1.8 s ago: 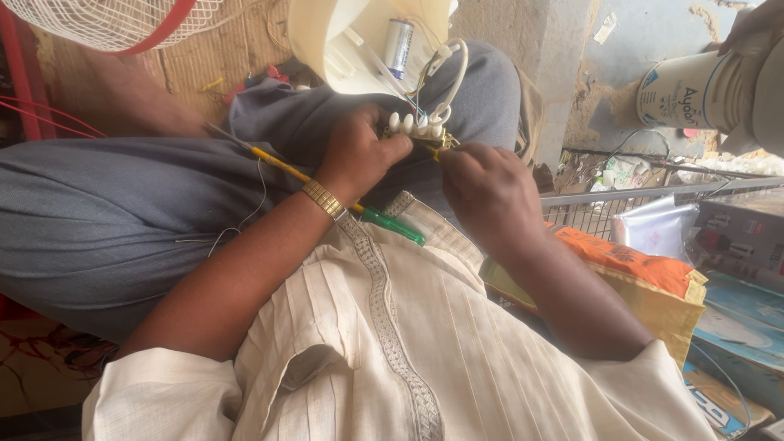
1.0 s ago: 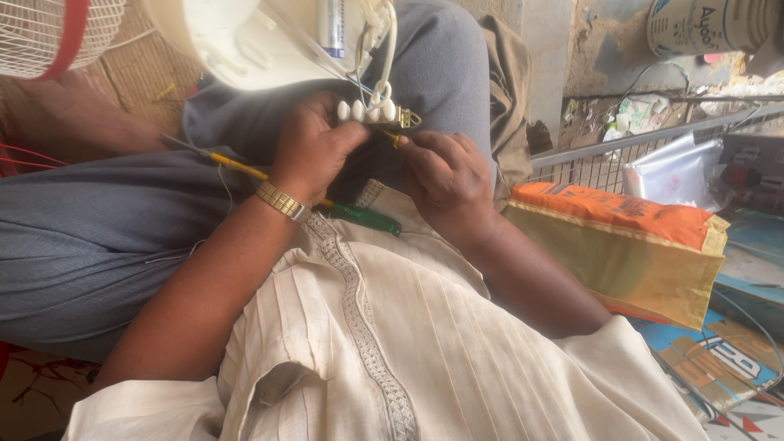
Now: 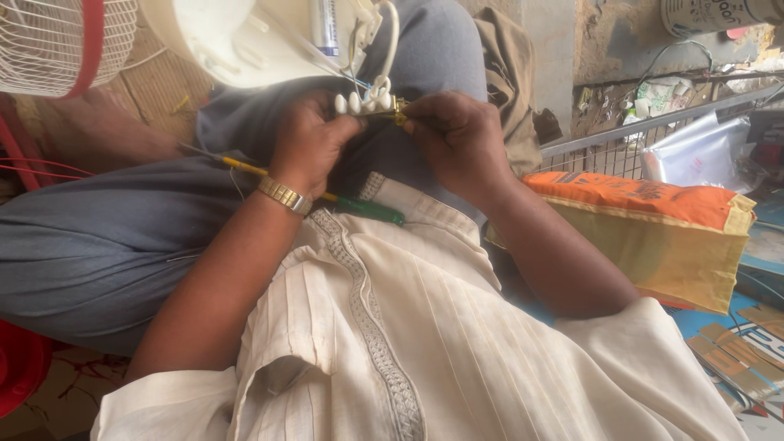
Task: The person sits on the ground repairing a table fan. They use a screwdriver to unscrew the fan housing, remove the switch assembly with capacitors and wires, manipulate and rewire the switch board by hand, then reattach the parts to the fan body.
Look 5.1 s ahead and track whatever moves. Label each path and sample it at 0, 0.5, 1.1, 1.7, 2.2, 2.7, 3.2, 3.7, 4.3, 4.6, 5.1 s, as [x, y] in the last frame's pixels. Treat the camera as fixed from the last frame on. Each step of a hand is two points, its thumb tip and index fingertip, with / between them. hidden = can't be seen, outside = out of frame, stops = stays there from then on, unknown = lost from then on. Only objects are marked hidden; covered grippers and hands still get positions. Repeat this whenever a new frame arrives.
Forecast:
switch assembly with four white buttons: [366, 108] [375, 117] [396, 107] [392, 98] [388, 103] [388, 102] [396, 103] [396, 107] [392, 99] stops
small translucent yellow screwdriver: [399, 119] [411, 135] [417, 208] stops
left hand: [361, 118]/[365, 107] [370, 125]/[370, 106] [357, 106]/[364, 109] [373, 128]/[364, 81] [377, 139]/[372, 87] [375, 138]/[359, 88] [381, 139]/[360, 97] [386, 146]/[373, 89] [378, 133]/[359, 93] [377, 130]/[363, 101] [378, 136]/[373, 89]
right hand: [411, 121]/[410, 111] [426, 137]/[427, 126] [433, 157]/[436, 116] [427, 108]/[429, 92] [433, 102]/[427, 91] [430, 99]/[427, 92] [435, 101]/[434, 93] [437, 100]/[436, 92] [433, 99]/[431, 91] stops

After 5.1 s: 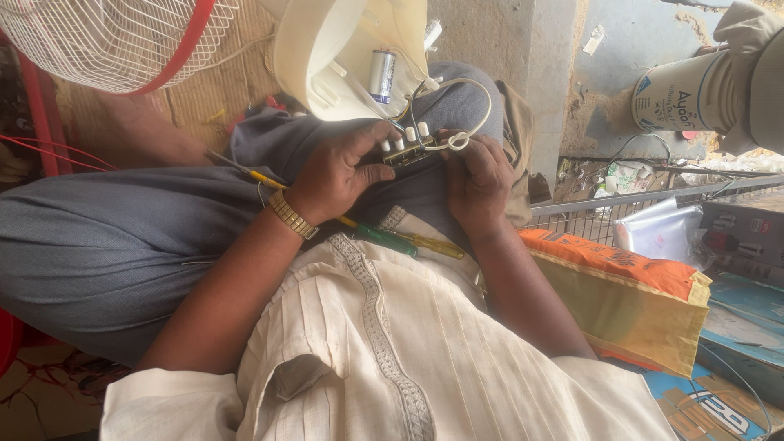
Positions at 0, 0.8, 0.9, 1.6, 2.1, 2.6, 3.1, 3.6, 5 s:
white table fan with red-rimmed grille: [306, 40] [306, 40] [306, 40] [306, 40] [306, 40] [306, 40] [306, 40] [306, 40] outside
switch assembly with four white buttons: [409, 146] [409, 144] [409, 143] [413, 141] [394, 130] [385, 122] [376, 113] [366, 105] [349, 49]
left hand: [395, 174]/[398, 132] [391, 171]/[380, 133] [389, 171]/[375, 132] [395, 186]/[370, 159] [372, 166]/[352, 163] [355, 169]/[338, 169] [351, 159]/[333, 161] [343, 154]/[319, 152] [268, 142]/[257, 121]
right hand: [447, 150]/[447, 142] [448, 148]/[451, 138] [450, 150]/[457, 135] [425, 160]/[449, 114] [423, 129]/[444, 91] [441, 86]/[447, 67] [424, 87]/[419, 62] [422, 89]/[423, 56] [315, 110]/[406, 15]

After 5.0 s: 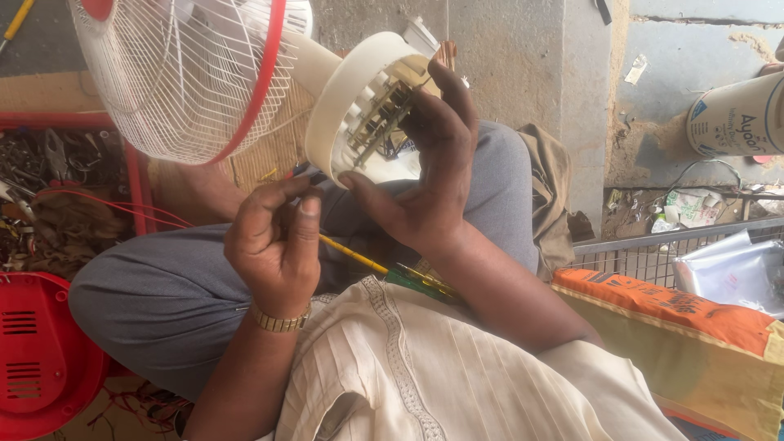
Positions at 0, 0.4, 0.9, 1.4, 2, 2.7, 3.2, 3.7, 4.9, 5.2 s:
white table fan with red-rimmed grille: [334, 86] [331, 84] [341, 93] [355, 97] [355, 97] [366, 86] [304, 41] outside [272, 58] [276, 58]
switch assembly with four white buttons: [377, 120] [367, 112] [403, 139] [422, 178] [424, 178] [223, 181] stops
left hand: [309, 200]/[300, 182] [310, 203]/[292, 163] [383, 207]/[348, 181] [414, 206]/[392, 155] [419, 217]/[397, 170] [397, 180]/[337, 112] [351, 118]/[283, 50] [258, 35]/outside [284, 112]/[262, 70] [271, 125]/[256, 91]
right hand: [349, 171]/[424, 91] [334, 165]/[408, 82] [392, 183]/[441, 103] [467, 176]/[462, 131] [480, 161]/[469, 140] [491, 103]/[461, 63] [453, 39]/[390, 23] outside [310, 67]/[298, 25] [314, 28]/[325, 30]

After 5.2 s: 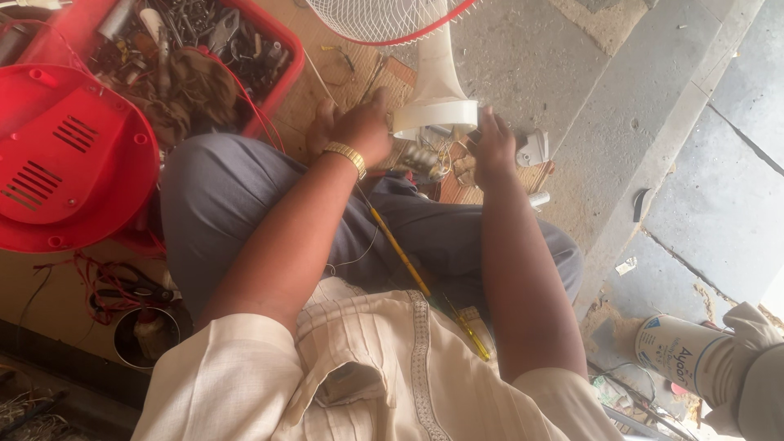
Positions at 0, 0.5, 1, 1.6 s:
switch assembly with four white buttons: [420, 157] [420, 157] [418, 158] [435, 146]
left hand: [383, 125]/[389, 94] [390, 175]/[389, 166] [391, 129]/[385, 140] [361, 63]/[357, 64]
right hand: [475, 86]/[472, 92] [429, 189]/[447, 182] [414, 150]/[438, 154] [444, 162]/[458, 156]

